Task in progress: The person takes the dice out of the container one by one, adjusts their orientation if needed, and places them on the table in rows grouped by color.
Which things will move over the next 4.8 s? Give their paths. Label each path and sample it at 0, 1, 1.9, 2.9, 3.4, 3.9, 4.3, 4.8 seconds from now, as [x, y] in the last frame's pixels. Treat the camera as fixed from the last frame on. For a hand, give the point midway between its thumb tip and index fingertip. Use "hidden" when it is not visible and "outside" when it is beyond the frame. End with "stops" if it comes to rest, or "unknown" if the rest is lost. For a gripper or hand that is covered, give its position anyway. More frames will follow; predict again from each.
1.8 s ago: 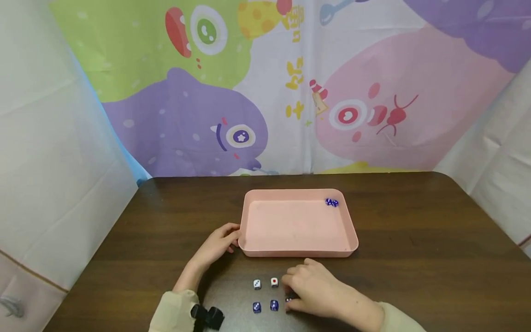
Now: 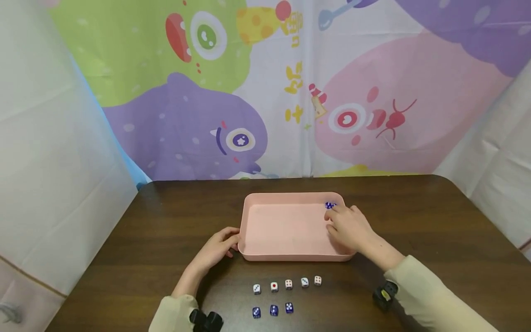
blue die with white pips: [334, 205] hidden hidden hidden hidden [331, 230] [329, 236] [322, 245]
right hand: [321, 219] [322, 211] [323, 211] [323, 219] [324, 222] [321, 227] [319, 233] [314, 240]

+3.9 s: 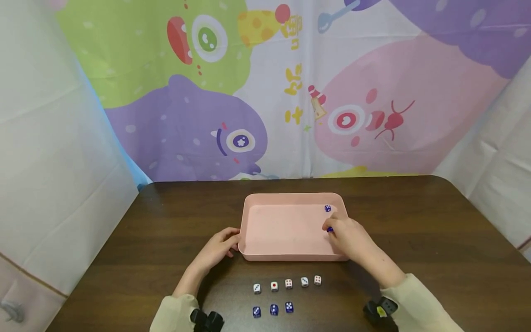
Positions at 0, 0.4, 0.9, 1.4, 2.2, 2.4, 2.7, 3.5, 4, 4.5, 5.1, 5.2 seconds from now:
blue die with white pips: [330, 230] [328, 236] [321, 245] [316, 255] [310, 281] [308, 287] [305, 293] [303, 298] stops
right hand: [321, 227] [318, 233] [314, 240] [309, 251] [303, 278] [302, 284] [300, 290] [298, 294] [297, 292] [309, 246] [322, 210] [322, 209]

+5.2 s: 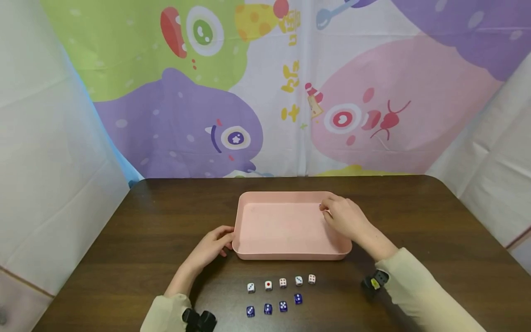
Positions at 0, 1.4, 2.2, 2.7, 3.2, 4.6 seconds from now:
blue die with white pips: hidden [324, 215] [324, 222] [323, 227] [323, 233] [314, 246]
right hand: [317, 208] [317, 212] [318, 219] [316, 225] [315, 230] [308, 242]

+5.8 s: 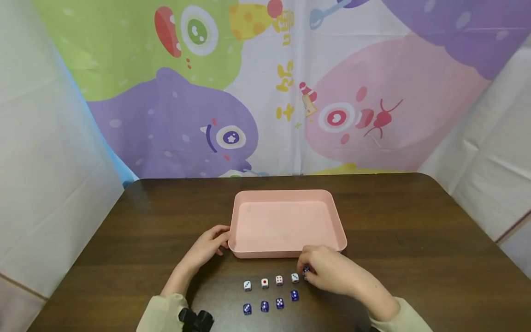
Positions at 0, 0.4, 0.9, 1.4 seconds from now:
blue die with white pips: [306, 272] [307, 282] [310, 288] [310, 293]
right hand: [299, 266] [301, 275] [305, 282] [307, 284]

